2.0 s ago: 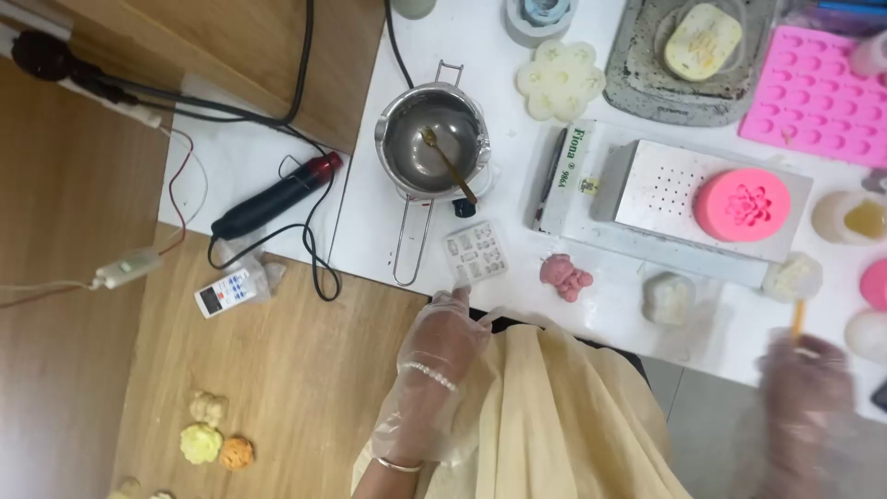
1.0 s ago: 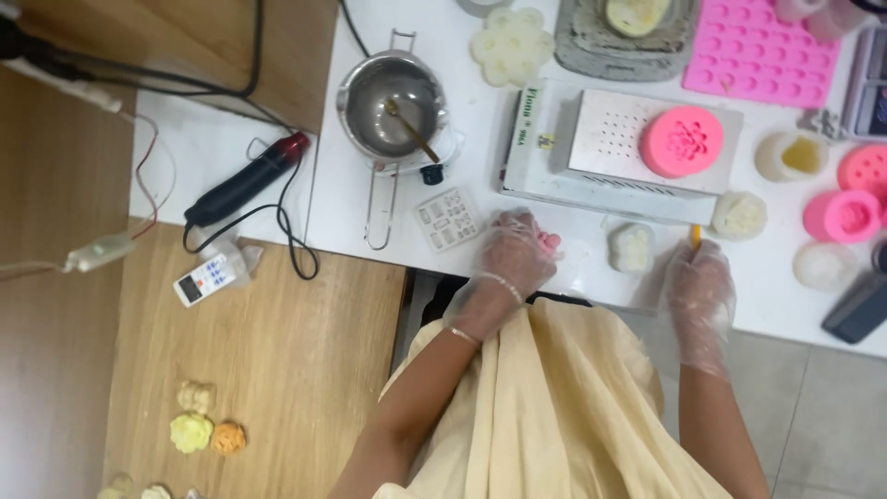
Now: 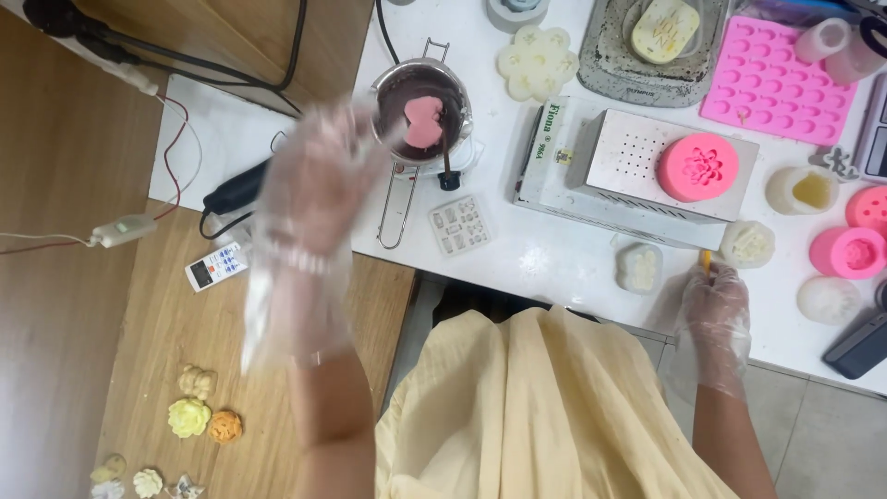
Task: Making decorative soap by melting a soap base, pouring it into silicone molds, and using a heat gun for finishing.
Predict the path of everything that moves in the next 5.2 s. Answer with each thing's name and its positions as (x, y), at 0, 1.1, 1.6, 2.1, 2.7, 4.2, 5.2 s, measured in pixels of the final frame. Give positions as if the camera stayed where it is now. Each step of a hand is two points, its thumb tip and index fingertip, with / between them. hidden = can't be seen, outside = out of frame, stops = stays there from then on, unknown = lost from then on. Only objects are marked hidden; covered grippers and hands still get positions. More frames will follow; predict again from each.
yellow-handled craft knife: (705, 259) (813, 171) (771, 157) (774, 160) (762, 153) (823, 271) (804, 223)
left hand: (393, 134)/(365, 108) (767, 349)/(750, 308) (805, 300)/(775, 278) (811, 257)/(770, 208) (757, 211)/(731, 165) (752, 272)/(750, 267) (761, 237)/(773, 200)
right hand: (700, 268)/(708, 268) (839, 182)/(843, 181) (807, 160)/(825, 165) (809, 163)/(805, 156) (796, 155)/(800, 152) (854, 289)/(840, 273) (816, 239)/(813, 242)

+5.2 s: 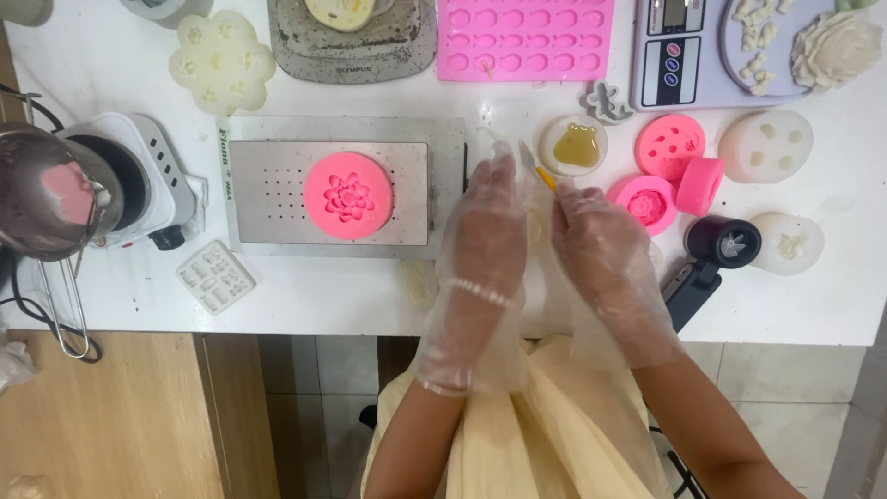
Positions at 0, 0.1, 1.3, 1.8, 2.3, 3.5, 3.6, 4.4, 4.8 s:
yellow-handled craft knife: (546, 179) (543, 170) (560, 258) (608, 264) (402, 296) (311, 281) (315, 281) (311, 293) (387, 308)
black hot plate knob: (166, 238) (166, 238) (166, 238) (166, 238) (166, 238) (172, 246) (172, 245) (186, 236) (194, 242)
left hand: (512, 206)/(507, 161) (503, 188)/(496, 135) (548, 263)/(536, 216) (528, 307)/(544, 248) (233, 361)/(245, 339) (229, 233)/(234, 230) (227, 232)/(230, 230) (232, 224)/(239, 226) (278, 337)/(233, 303)
right hand: (557, 198)/(564, 197) (555, 188)/(561, 191) (568, 282)/(568, 265) (604, 300)/(610, 291) (384, 322)/(391, 322) (311, 320)/(314, 314) (315, 320)/(319, 316) (308, 330)/(311, 326) (381, 345)/(384, 326)

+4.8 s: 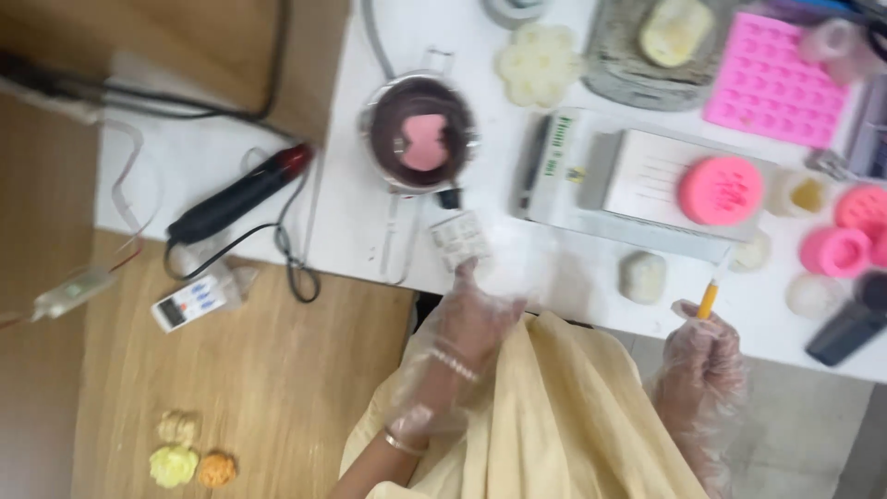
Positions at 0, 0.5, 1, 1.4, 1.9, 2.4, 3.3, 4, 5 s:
yellow-handled craft knife: (708, 298) (837, 271) (759, 163) (738, 175) (729, 195) (710, 213) (766, 314) (844, 192) (812, 192)
round translucent silicone mold with white filling: (750, 251) (750, 251) (750, 251) (750, 251) (738, 270) (718, 271) (707, 270) (750, 269) (750, 269)
left hand: (520, 301)/(470, 260) (690, 338)/(674, 299) (723, 311)/(692, 259) (722, 309)/(693, 256) (715, 300)/(686, 249) (711, 298)/(685, 250) (698, 317)/(696, 266) (798, 276)/(722, 223) (777, 281)/(722, 214)
right hand: (698, 327)/(684, 313) (851, 293)/(853, 285) (785, 176)/(780, 156) (772, 184)/(754, 168) (762, 201)/(747, 186) (751, 214)/(763, 203) (772, 334)/(776, 318) (857, 201)/(860, 209) (834, 193)/(843, 193)

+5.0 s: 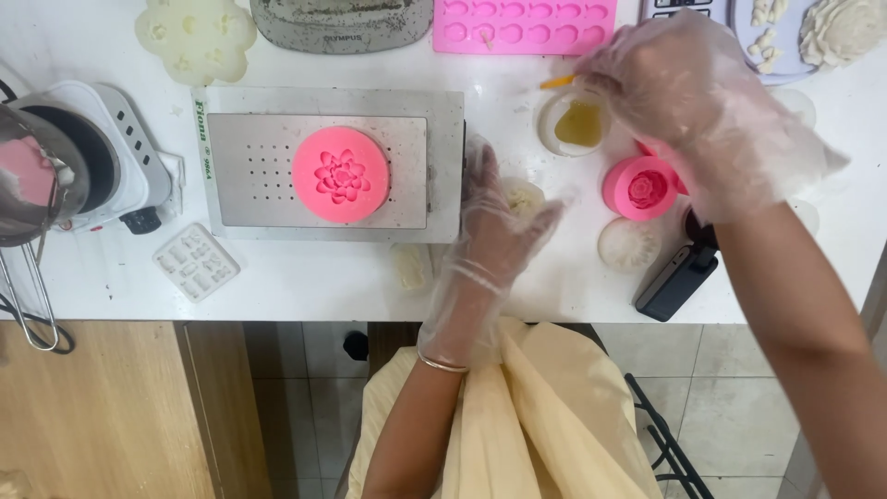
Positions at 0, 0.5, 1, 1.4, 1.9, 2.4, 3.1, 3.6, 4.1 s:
yellow-handled craft knife: (559, 82) (579, 218) (542, 136) (536, 164) (539, 184) (563, 194) (558, 205) (529, 205) (498, 200)
round translucent silicone mold with white filling: (521, 202) (510, 230) (492, 243) stops
left hand: (562, 208)/(479, 143) (513, 247)/(510, 206) (531, 278)/(497, 215) (520, 294)/(488, 234) (551, 259)/(497, 212) (543, 280)/(493, 228) (541, 297)/(499, 242) (526, 297)/(487, 244) (516, 296)/(483, 246)
right hand: (581, 75)/(596, 71) (595, 237)/(597, 225) (535, 180)/(547, 155) (540, 202)/(546, 182) (556, 238)/(551, 205) (564, 242)/(564, 217) (577, 238)/(577, 212) (549, 248)/(549, 213) (514, 225)/(514, 210)

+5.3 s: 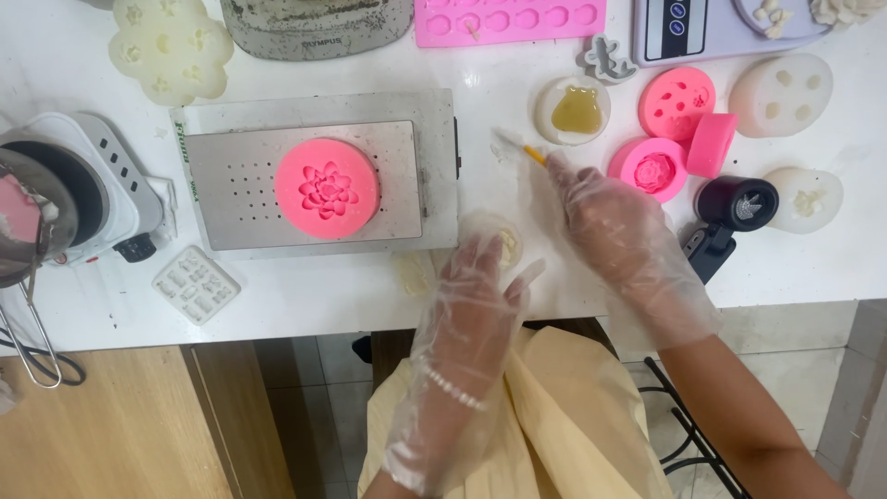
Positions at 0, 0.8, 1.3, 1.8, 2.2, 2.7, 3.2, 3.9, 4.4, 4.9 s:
yellow-handled craft knife: (535, 155) (515, 193) (525, 200) (525, 266) (529, 281) (552, 168) (532, 184) (512, 273) (580, 203) (520, 212)
left hand: (521, 282)/(492, 236) (473, 132)/(489, 163) (490, 193)/(486, 148) (493, 294)/(480, 249) (554, 308)/(502, 248) (585, 238)/(516, 178) (590, 219)/(493, 158) (502, 293)/(481, 247) (593, 316)/(503, 241) (560, 245)/(477, 213)
right hand: (575, 188)/(553, 153) (527, 216)/(528, 197) (540, 227)/(541, 210) (538, 292)/(535, 269) (554, 307)/(542, 290) (576, 210)/(570, 172) (545, 211)/(535, 180) (534, 299)/(524, 279) (590, 226)/(592, 208) (531, 251)/(532, 228)

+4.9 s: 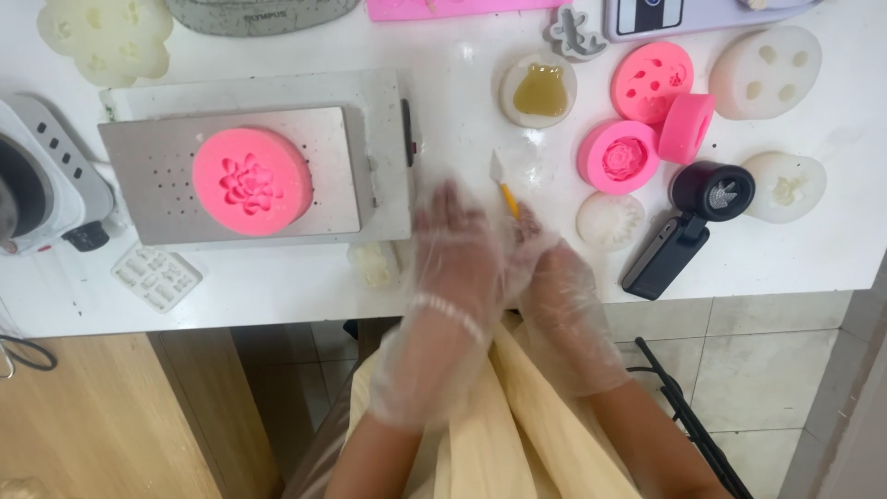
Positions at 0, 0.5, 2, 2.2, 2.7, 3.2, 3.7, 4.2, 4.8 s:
yellow-handled craft knife: (510, 200) hidden (545, 243) (509, 224) (521, 212) (475, 313) (512, 323) (515, 323) (537, 290)
left hand: (544, 240)/(460, 202) (547, 185)/(463, 127) (537, 304)/(468, 230) (443, 345)/(395, 286) (359, 237)/(350, 220) (380, 215)/(379, 220) (367, 226)/(372, 212) (358, 236)/(349, 230) (363, 245)/(338, 238)
right hand: (520, 242)/(523, 217) (494, 213)/(496, 192) (553, 269)/(555, 245) (521, 245)/(527, 227) (523, 237)/(541, 227) (471, 346)/(477, 334) (508, 343)/(509, 341) (509, 342)/(505, 344) (537, 316)/(535, 318)

